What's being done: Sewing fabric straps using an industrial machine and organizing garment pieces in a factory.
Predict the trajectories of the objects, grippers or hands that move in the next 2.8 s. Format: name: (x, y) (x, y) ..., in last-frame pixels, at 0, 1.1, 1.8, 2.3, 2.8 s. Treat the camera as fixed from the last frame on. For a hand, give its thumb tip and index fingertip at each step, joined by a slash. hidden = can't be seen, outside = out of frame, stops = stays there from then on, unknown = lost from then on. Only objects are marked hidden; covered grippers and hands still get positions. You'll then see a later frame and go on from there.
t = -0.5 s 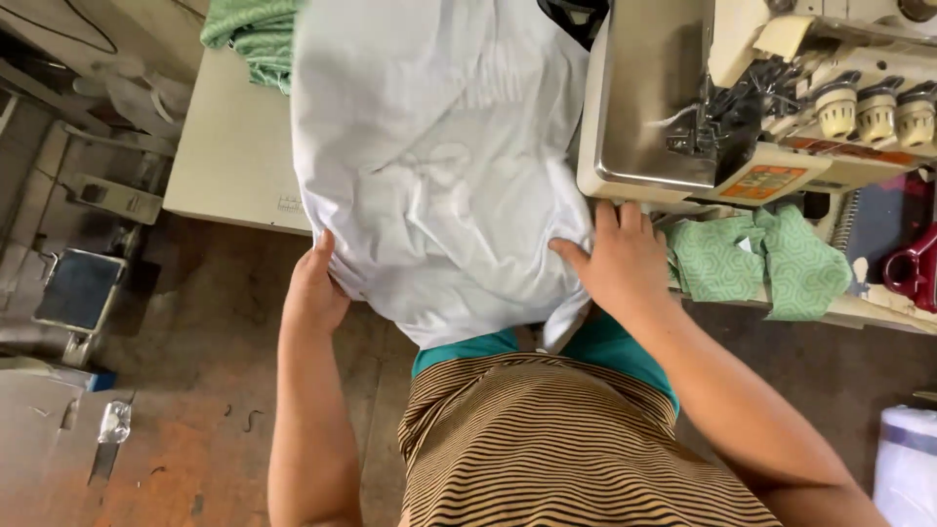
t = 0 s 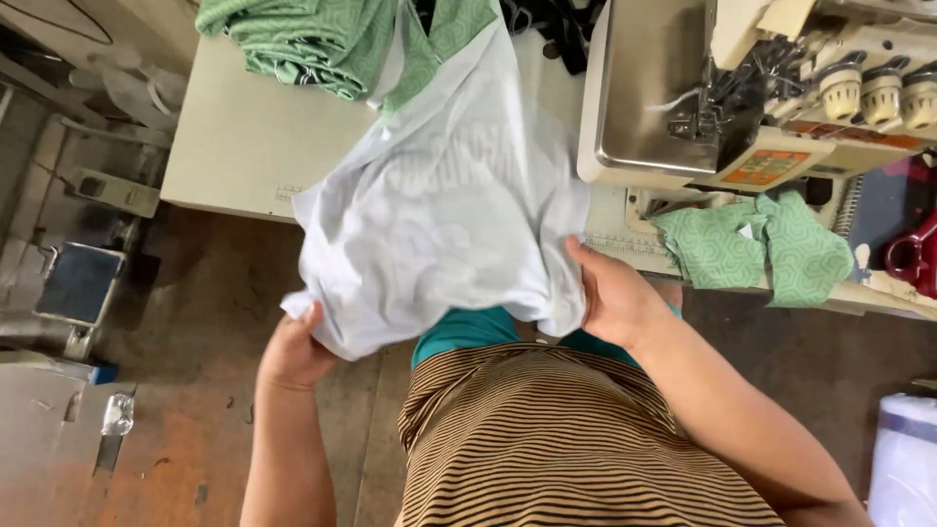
green and white jersey: (439, 198) (522, 159) (460, 152) (408, 147) (376, 144)
right hand: (558, 232)/(535, 251) (835, 55)/(800, 32) (833, 40)/(799, 7) unknown

